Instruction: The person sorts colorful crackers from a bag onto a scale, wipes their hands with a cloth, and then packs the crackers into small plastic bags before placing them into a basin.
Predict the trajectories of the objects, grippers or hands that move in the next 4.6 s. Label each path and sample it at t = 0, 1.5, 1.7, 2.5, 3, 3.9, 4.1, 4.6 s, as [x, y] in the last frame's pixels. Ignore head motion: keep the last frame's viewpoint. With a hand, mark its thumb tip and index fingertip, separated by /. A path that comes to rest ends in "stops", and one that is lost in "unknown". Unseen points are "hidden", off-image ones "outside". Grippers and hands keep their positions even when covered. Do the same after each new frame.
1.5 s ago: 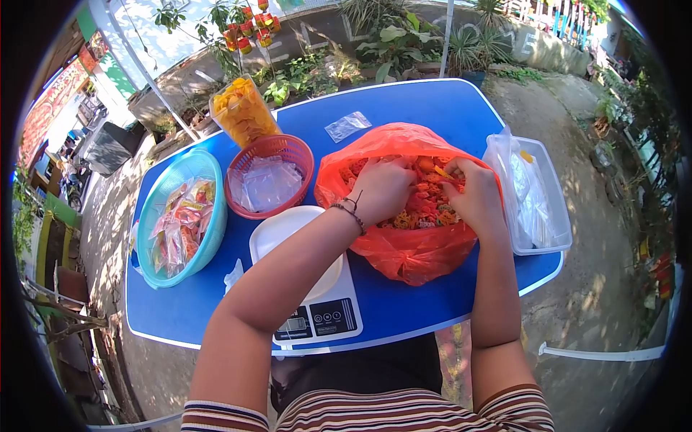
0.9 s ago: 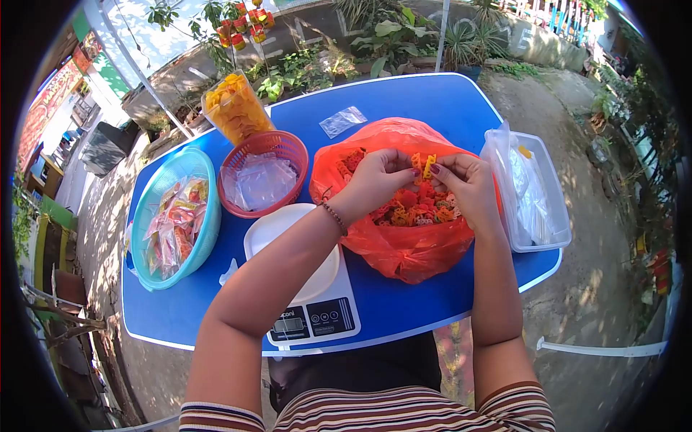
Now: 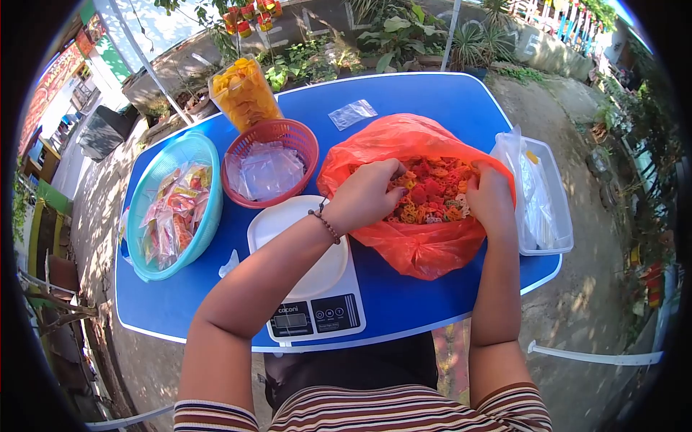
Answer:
left hand: [404, 191]/[399, 173] [344, 221]/[343, 215] [310, 257]/[306, 241] [436, 225]/[446, 218] [441, 178]/[446, 161] [426, 184]/[431, 177] [431, 187]/[437, 169] [432, 192]/[437, 163]
right hand: [472, 175]/[474, 163] [363, 224]/[359, 207] [329, 250]/[323, 234] [483, 199]/[475, 177] [468, 176]/[469, 154] [460, 172]/[464, 157] stops

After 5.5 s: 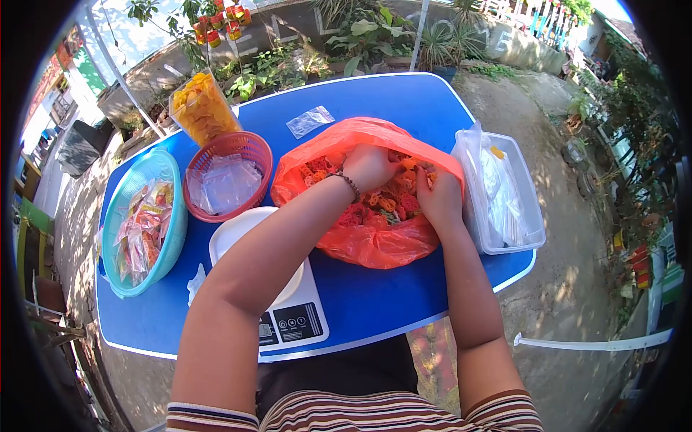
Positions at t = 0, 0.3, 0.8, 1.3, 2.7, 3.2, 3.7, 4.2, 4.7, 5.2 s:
orange lattice cracker: hidden hidden hidden [241, 261] [256, 249] [261, 248] [252, 243] stops
yellow lattice cracker: hidden hidden hidden [262, 282] [262, 282] [262, 282] [262, 282] [251, 281] [251, 286] [251, 291]
left hand: [403, 168]/[395, 159] [400, 164]/[393, 155] [335, 199]/[337, 186] [231, 258]/[224, 239] [229, 266]/[226, 264] [223, 270]/[228, 261] [223, 270]/[230, 259] [221, 268]/[228, 260] [223, 271]/[228, 261] [228, 277]/[227, 247]
right hand: [418, 170]/[423, 157] [419, 173]/[425, 166] [374, 196]/[373, 190] [255, 252]/[249, 249] [259, 279]/[262, 258] [265, 270]/[269, 253] [261, 279]/[256, 254] [280, 280]/[262, 278] [263, 293]/[254, 284] [260, 280]/[247, 271]

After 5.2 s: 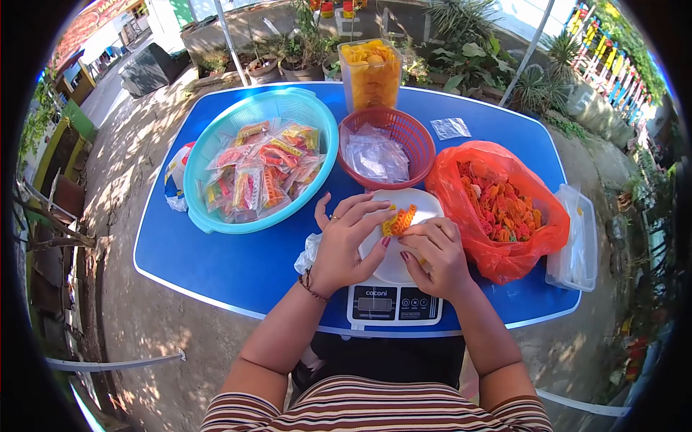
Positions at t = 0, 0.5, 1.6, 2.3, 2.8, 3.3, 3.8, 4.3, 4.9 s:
small clear zip bag: hidden [361, 150] [357, 205] [366, 238] [368, 222] [372, 244] [377, 245] [379, 237] [367, 231]
orange lattice cracker: [408, 218] [408, 218] [408, 218] [408, 218] [402, 220] [403, 229] [400, 236] [380, 245] [356, 244]
left hand: [382, 244]/[394, 215] [376, 222]/[369, 177] [355, 205]/[366, 188] [360, 215]/[365, 204] [356, 211]/[362, 205] [387, 252]/[379, 244] [387, 253]/[388, 239] [377, 232]/[383, 223] [359, 213]/[366, 207]
right hand: [410, 255]/[406, 244] [372, 163]/[375, 142] [373, 240]/[364, 231] [414, 237]/[404, 210] [421, 228]/[422, 221] [420, 230]/[426, 216] [417, 239]/[414, 230] [422, 230]/[413, 214] [410, 232]/[404, 221]

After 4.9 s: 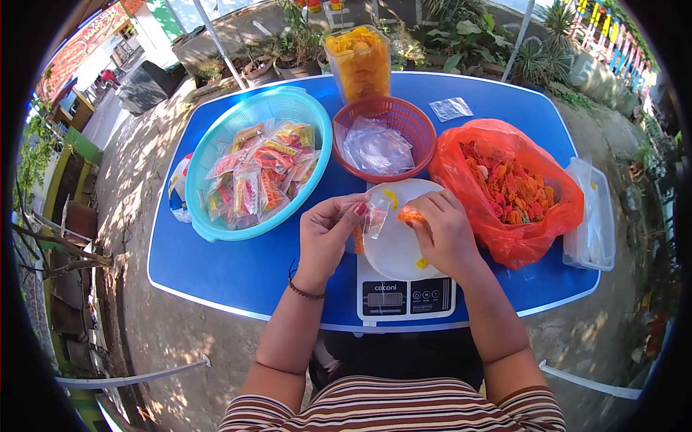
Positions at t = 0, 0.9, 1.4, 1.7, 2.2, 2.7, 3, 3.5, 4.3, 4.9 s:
small clear zip bag: [368, 225] [379, 242] [383, 242] [386, 227] [370, 204] [384, 220] [383, 233] [379, 235] [379, 245] [376, 228]
orange lattice cracker: [359, 240] [371, 258] [374, 259] [380, 243] [372, 229] [378, 236] [380, 249] [378, 252] [375, 257] hidden
yellow lattice cracker: [423, 262] [423, 262] [423, 262] [423, 262] [427, 256] [430, 204] [409, 215] [384, 225] [383, 247] [380, 257]
yellow lattice cracker: hidden [411, 214] [398, 229] [401, 230] [379, 197] [394, 219] [391, 232] hidden hidden hidden
left hand: [358, 207]/[366, 200] [384, 234]/[384, 219] [386, 237]/[385, 221] [379, 227]/[383, 212] [353, 207]/[348, 195] [367, 221]/[376, 202] [376, 226]/[384, 212] [383, 235]/[385, 217] [376, 228]/[391, 223] [374, 228]/[376, 210]
right hand: [415, 222]/[407, 210] [423, 214]/[414, 204] [403, 234]/[407, 226] [407, 225]/[413, 219] [428, 264]/[420, 251] [436, 209]/[445, 196] [419, 221]/[428, 211] [405, 236]/[405, 227] [400, 239]/[396, 224] [423, 212]/[421, 203]

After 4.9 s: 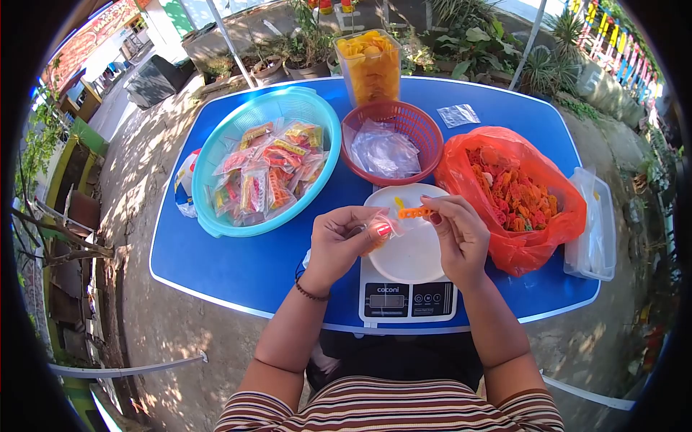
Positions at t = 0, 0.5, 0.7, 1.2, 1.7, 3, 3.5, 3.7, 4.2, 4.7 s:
small clear zip bag: [382, 230] [387, 253] [389, 251] [387, 242] [365, 214] [387, 241] [391, 234] [390, 233] [391, 236] [393, 242]
orange lattice cracker: [414, 213] [390, 262] [391, 264] [381, 253] [364, 236] hidden hidden hidden hidden hidden
yellow lattice cracker: [385, 258] [382, 266] [383, 265] [378, 246] [373, 229] hidden hidden hidden hidden hidden
yellow lattice cracker: [399, 202] [399, 202] [399, 202] [399, 202] [403, 217] [386, 245] [397, 239] [397, 234] [395, 237] hidden
left hand: [379, 230]/[382, 212] [386, 236]/[397, 221] [381, 231]/[399, 225] [376, 227]/[398, 224] [358, 208]/[366, 202] [386, 237]/[393, 218] [383, 239]/[391, 216] [384, 239]/[391, 223] [381, 228]/[391, 222] [388, 234]/[396, 233]
right hand: [428, 215]/[427, 207] [404, 242]/[400, 226] [401, 243]/[400, 225] [399, 249]/[397, 228] [411, 234]/[403, 226] [400, 252]/[403, 240] [408, 238]/[408, 231] [410, 231]/[415, 228] [416, 230]/[421, 231] [416, 238]/[419, 240]

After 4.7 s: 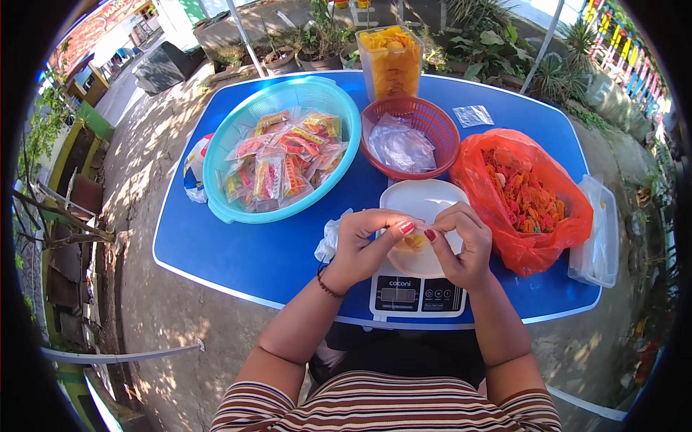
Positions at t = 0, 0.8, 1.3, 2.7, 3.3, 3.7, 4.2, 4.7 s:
small clear zip bag: [411, 235] [292, 177] [255, 177] hidden hidden hidden hidden hidden
red plastic bag of crackers: [522, 200] [522, 200] [522, 200] [522, 200] [513, 193] [515, 194] [504, 198] [516, 202]
left hand: [407, 227]/[415, 226] [291, 205]/[282, 190] [274, 213]/[274, 186] [525, 174]/[529, 164] [521, 164]/[521, 156] [526, 176]/[522, 170] [525, 168]/[528, 163] [529, 182]/[539, 177]
right hand: [433, 232]/[436, 234] [306, 206]/[306, 180] [294, 209]/[273, 185] [536, 182]/[544, 164] [539, 181]/[548, 166] [542, 183]/[548, 168] [538, 188]/[545, 169] [548, 203]/[551, 190]

